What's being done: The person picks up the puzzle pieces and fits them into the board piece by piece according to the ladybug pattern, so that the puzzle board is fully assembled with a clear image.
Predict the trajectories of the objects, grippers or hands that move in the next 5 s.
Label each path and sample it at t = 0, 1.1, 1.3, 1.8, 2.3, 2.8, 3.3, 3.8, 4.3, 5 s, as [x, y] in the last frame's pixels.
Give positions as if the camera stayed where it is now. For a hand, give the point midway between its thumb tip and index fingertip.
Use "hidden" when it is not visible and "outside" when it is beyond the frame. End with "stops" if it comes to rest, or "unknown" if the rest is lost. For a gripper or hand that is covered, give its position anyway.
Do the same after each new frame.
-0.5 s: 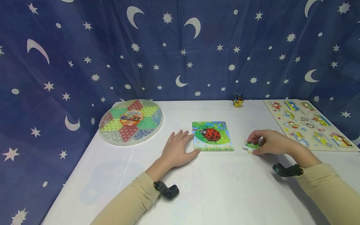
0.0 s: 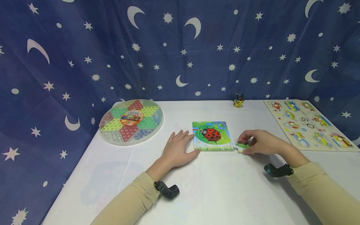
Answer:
jigsaw piece with ladybug legs: [242, 147] [223, 145] [218, 145] [213, 146] [211, 143] [210, 144] stops
right hand: [240, 148] [222, 146] [218, 147] [213, 147] [212, 143] [211, 143] [210, 144] [209, 145] [210, 145] [215, 142]

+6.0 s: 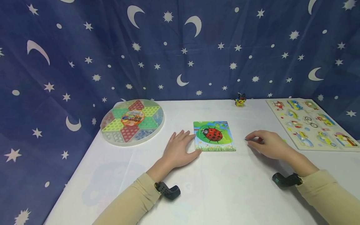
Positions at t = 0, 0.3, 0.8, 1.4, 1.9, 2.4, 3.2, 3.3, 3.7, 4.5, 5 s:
light green corner jigsaw piece: [281, 142] [282, 142] [282, 141] [281, 143] [278, 145] [273, 146] [262, 146] [260, 146] [255, 146] [248, 146] [244, 144]
right hand: [246, 142] [257, 141] [273, 143] [279, 144] [274, 145] [268, 146] [256, 147] [255, 147] [250, 147] [244, 147] [239, 145]

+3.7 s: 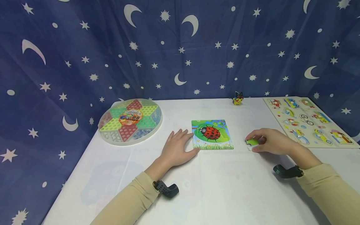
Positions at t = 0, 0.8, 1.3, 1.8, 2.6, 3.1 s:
light green corner jigsaw piece: [252, 144] [246, 144] [241, 142] [233, 141] [226, 142] hidden
right hand: [248, 145] [241, 145] [237, 144] [230, 142] [223, 143] unknown

